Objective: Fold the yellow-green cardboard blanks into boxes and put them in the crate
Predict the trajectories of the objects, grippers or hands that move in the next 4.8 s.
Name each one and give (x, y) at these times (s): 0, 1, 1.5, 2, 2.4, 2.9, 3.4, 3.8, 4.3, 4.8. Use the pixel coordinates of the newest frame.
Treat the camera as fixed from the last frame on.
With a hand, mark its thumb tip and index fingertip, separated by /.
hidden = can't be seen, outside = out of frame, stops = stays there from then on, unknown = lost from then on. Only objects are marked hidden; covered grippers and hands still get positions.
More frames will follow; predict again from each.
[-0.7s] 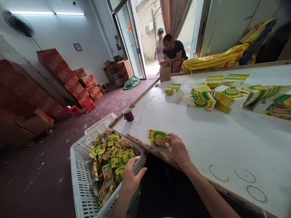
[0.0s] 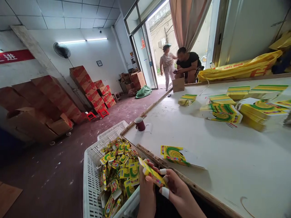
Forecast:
yellow-green cardboard box: (151, 173) (171, 187) (170, 181) (167, 180) (136, 163) hidden hidden hidden hidden hidden
yellow-green cardboard box: (176, 155) (176, 155) (176, 155) (176, 155) (175, 154) (155, 176) (158, 180) (164, 180) (174, 187) (171, 184)
right hand: (157, 188)/(157, 178) (169, 175)/(160, 167) (173, 182)/(168, 164) (171, 189)/(168, 184) (182, 162)/(181, 150) (169, 185)/(167, 165) (160, 191)/(162, 185) (178, 179)/(171, 183) (173, 179)/(164, 165) (173, 185)/(163, 167)

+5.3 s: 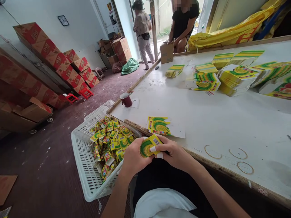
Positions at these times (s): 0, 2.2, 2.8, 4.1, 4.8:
yellow-green cardboard box: (161, 125) (138, 147) (145, 147) (152, 150) (151, 146)
left hand: (151, 154)/(148, 140) (135, 150)/(139, 142) (142, 144)/(143, 143) (155, 155)/(149, 139) (152, 155)/(148, 141)
right hand: (159, 151)/(149, 152) (149, 154)/(146, 148) (152, 148)/(153, 150) (154, 151)/(146, 140) (159, 150)/(152, 149)

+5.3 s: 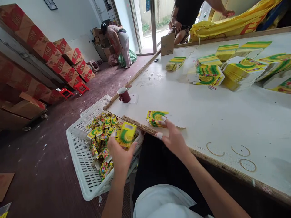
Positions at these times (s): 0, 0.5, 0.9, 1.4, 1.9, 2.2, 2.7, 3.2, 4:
yellow-green cardboard box: (159, 119) (154, 121) (134, 145) (149, 145) (155, 147) (157, 148) (150, 148) (136, 138) hidden
yellow-green cardboard box: hidden hidden (161, 119) (161, 119) (161, 119) (161, 119) (161, 119) (161, 119) (135, 146)
left hand: (133, 141)/(118, 132) (151, 150)/(141, 136) (121, 140)/(134, 138) (130, 150)/(127, 131) (159, 156)/(148, 139) (159, 157)/(154, 144) (151, 155)/(146, 142) (141, 145)/(131, 134) (119, 143)/(135, 135)
right hand: (157, 133)/(159, 120) (163, 130)/(162, 119) (142, 159)/(140, 145) (161, 141)/(154, 146) (155, 140)/(147, 131) (154, 149)/(148, 132) (156, 148)/(148, 143) (153, 144)/(156, 122) (146, 158)/(143, 137)

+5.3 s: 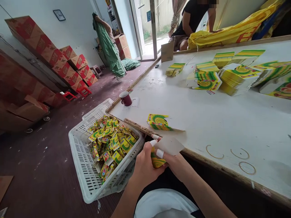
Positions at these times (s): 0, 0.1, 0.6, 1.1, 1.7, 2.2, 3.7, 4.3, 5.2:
yellow-green cardboard box: (159, 155) (159, 154) (153, 148) (152, 147) hidden hidden hidden hidden hidden
yellow-green cardboard box: (161, 122) (161, 122) (161, 122) (161, 122) (158, 120) (133, 148) (152, 152) (151, 146) hidden
yellow-green cardboard box: hidden hidden hidden hidden hidden (160, 121) (160, 121) (160, 121) (129, 147)
left hand: (164, 163)/(156, 144) (163, 161)/(155, 145) (153, 155)/(149, 141) (155, 155)/(150, 141) (142, 146)/(137, 140) (125, 141)/(131, 140) (154, 156)/(149, 139) (153, 156)/(150, 142) (121, 143)/(131, 138)
right hand: (155, 148)/(152, 135) (156, 146)/(151, 135) (160, 148)/(149, 138) (157, 152)/(152, 144) (169, 126)/(165, 118) (139, 168)/(138, 151) (157, 152)/(144, 141) (155, 153)/(150, 140) (142, 163)/(139, 142)

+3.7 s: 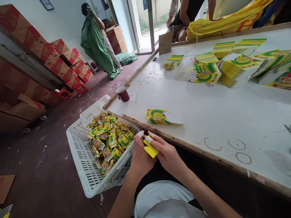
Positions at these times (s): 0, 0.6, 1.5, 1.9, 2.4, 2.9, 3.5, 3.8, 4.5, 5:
yellow-green cardboard box: (151, 147) (149, 141) hidden hidden hidden hidden hidden hidden hidden hidden
yellow-green cardboard box: (159, 117) (159, 117) (127, 143) (140, 148) (132, 148) (137, 138) (148, 138) (152, 143) (150, 148) (151, 146)
left hand: (153, 151)/(147, 134) (152, 151)/(148, 137) (118, 139)/(129, 135) (141, 144)/(138, 140) (122, 138)/(129, 140) (145, 139)/(139, 134) (121, 148)/(124, 127) (159, 153)/(148, 138) (154, 151)/(150, 135) (151, 153)/(148, 139)
right hand: (155, 147)/(143, 136) (154, 148)/(148, 135) (140, 158)/(138, 138) (151, 142)/(148, 143) (141, 158)/(138, 161) (146, 147)/(140, 147) (163, 139)/(152, 142) (159, 140)/(165, 121) (153, 149)/(142, 140) (155, 153)/(149, 151)

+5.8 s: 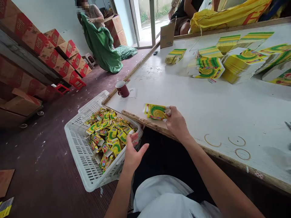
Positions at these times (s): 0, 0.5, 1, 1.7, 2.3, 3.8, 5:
yellow-green cardboard box: (156, 112) (134, 139) (148, 135) (158, 144) (150, 141) hidden hidden
yellow-green cardboard box: hidden (159, 112) (159, 112) (159, 112) (159, 112) (135, 143) (158, 146)
left hand: (148, 142)/(136, 133) (122, 137)/(133, 133) (121, 137)/(126, 121) (160, 149)/(153, 136) (151, 149)/(147, 135) (126, 137)/(135, 135) (158, 153)/(153, 135)
right hand: (167, 119)/(164, 110) (140, 153)/(140, 139) (159, 136)/(151, 141) (156, 134)/(162, 120) (153, 145)/(146, 136) (144, 155)/(143, 143) (152, 140)/(147, 128)

